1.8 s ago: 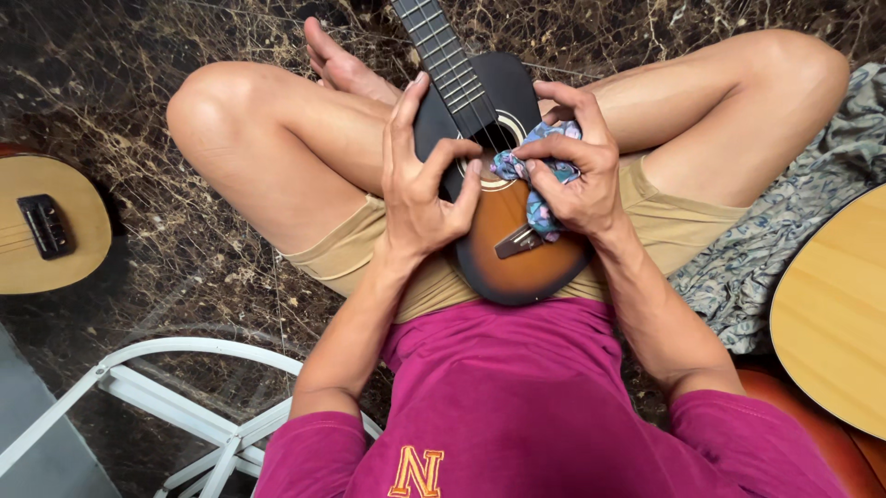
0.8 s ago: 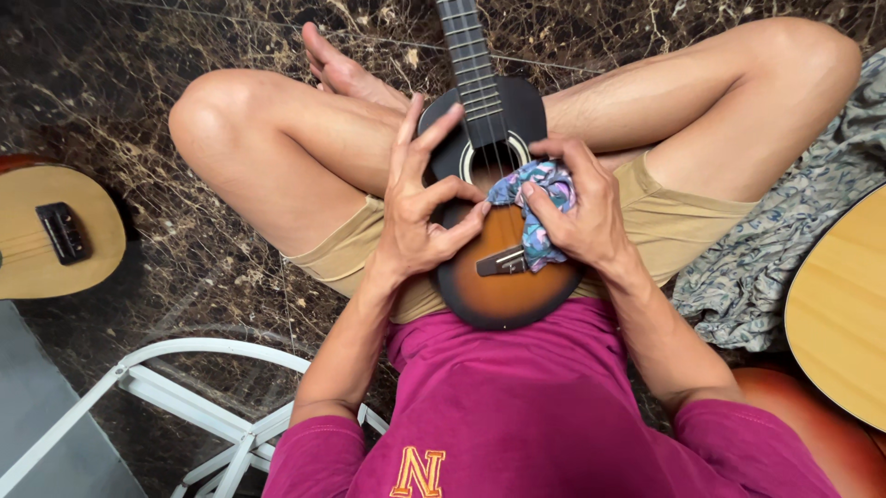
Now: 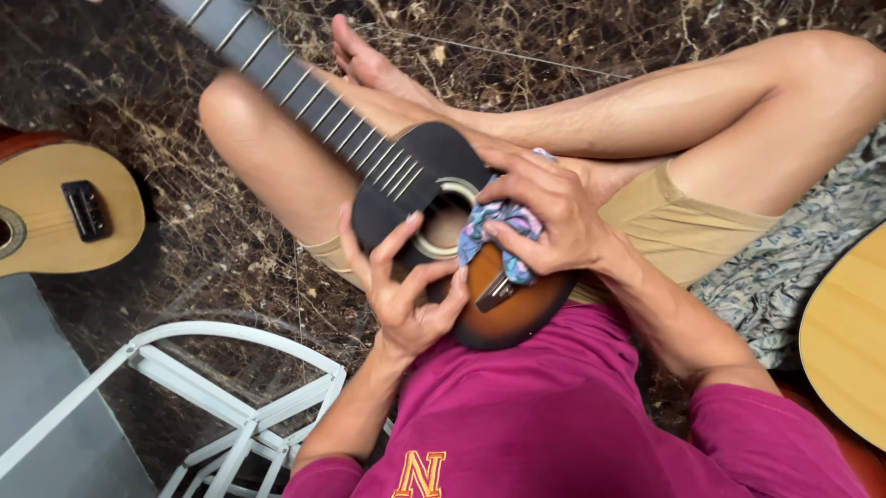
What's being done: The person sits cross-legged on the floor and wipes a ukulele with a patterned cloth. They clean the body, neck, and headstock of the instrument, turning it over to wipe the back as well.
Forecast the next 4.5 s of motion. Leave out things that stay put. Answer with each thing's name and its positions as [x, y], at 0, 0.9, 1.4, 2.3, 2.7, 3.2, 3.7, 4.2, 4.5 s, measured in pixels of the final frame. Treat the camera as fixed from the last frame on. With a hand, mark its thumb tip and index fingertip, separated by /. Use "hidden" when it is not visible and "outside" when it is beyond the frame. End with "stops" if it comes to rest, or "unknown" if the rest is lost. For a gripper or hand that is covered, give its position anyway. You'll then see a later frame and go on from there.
black and orange sunburst ukulele: [446, 220] [428, 229] [460, 207] [460, 204] [455, 208] stops
blue and purple patterned cloth: [504, 232] [503, 232] [532, 236] [537, 226] [540, 230] [540, 235] [530, 236] [530, 239] [534, 246]
left hand: [466, 271]/[459, 268] [477, 301]/[477, 301] [496, 289]/[495, 283] [498, 262]/[494, 260] [495, 277]/[487, 283] [488, 291]/[481, 294] [473, 295]/[468, 296] [476, 297]/[470, 297] [482, 288]/[477, 287]
right hand: [481, 221]/[477, 192] [489, 250]/[473, 239] [532, 226]/[533, 217] [535, 224]/[532, 220] [532, 237]/[522, 224] [527, 238]/[523, 226] [513, 245]/[511, 235] [517, 240]/[518, 234] [527, 231]/[536, 230]

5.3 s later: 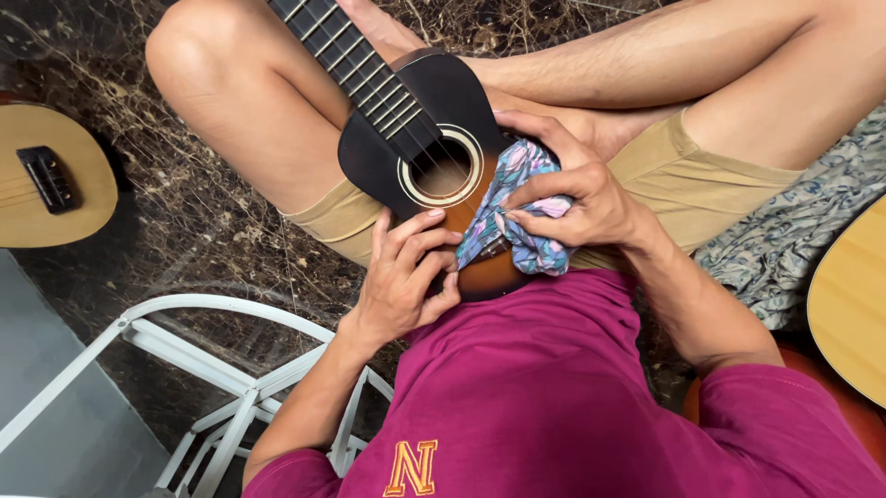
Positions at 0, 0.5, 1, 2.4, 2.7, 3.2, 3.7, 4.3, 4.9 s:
blue and purple patterned cloth: [522, 209] [518, 210] [515, 210] [524, 229] [516, 227] [510, 228] [520, 229] [547, 211] [529, 211]
left hand: [459, 271]/[453, 267] [454, 269]/[446, 268] [452, 269]/[445, 268] [454, 259]/[447, 262] [447, 265]/[442, 267] [434, 279]/[430, 280] [449, 267]/[446, 266] [456, 263]/[455, 262] [435, 242]/[376, 201]
right hand: [509, 209]/[507, 202] [507, 210]/[506, 205] [504, 209]/[504, 204] [521, 207]/[525, 205] [513, 212]/[522, 209] [496, 221]/[496, 211] [513, 211]/[518, 208] [550, 184]/[565, 191] [523, 208]/[513, 184]

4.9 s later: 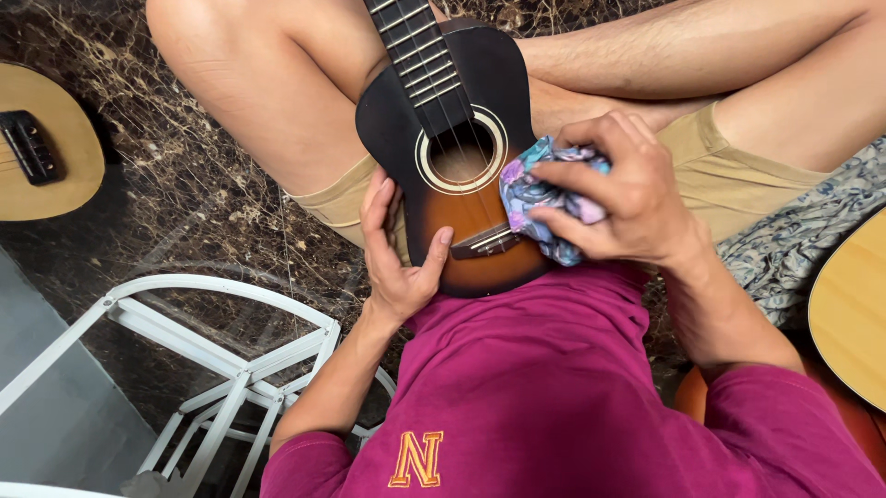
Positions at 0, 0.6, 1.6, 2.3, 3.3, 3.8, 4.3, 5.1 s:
blue and purple patterned cloth: [551, 202] [536, 223] [541, 209] [549, 210] [593, 142] [541, 184] [533, 189] [580, 159]
right hand: [545, 199]/[535, 173] [527, 225]/[522, 220] [521, 224]/[530, 219] [532, 198]/[546, 197] [509, 197]/[536, 202] [549, 198]/[540, 199] [516, 222]/[527, 205] [518, 211]/[519, 214]

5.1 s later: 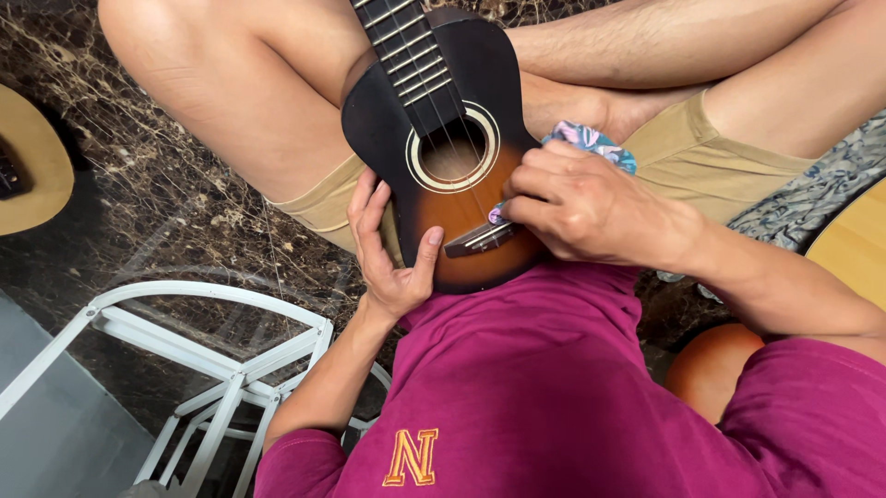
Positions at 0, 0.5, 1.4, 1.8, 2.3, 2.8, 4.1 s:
blue and purple patterned cloth: [570, 155] [562, 165] [561, 156] [561, 158] [561, 154] [560, 152] [540, 135]
right hand: [508, 210]/[510, 213] [519, 206]/[534, 205] [515, 204]/[527, 214] [516, 210]/[530, 217] [511, 210]/[522, 219] [511, 208]/[526, 219] [500, 167]/[481, 146]

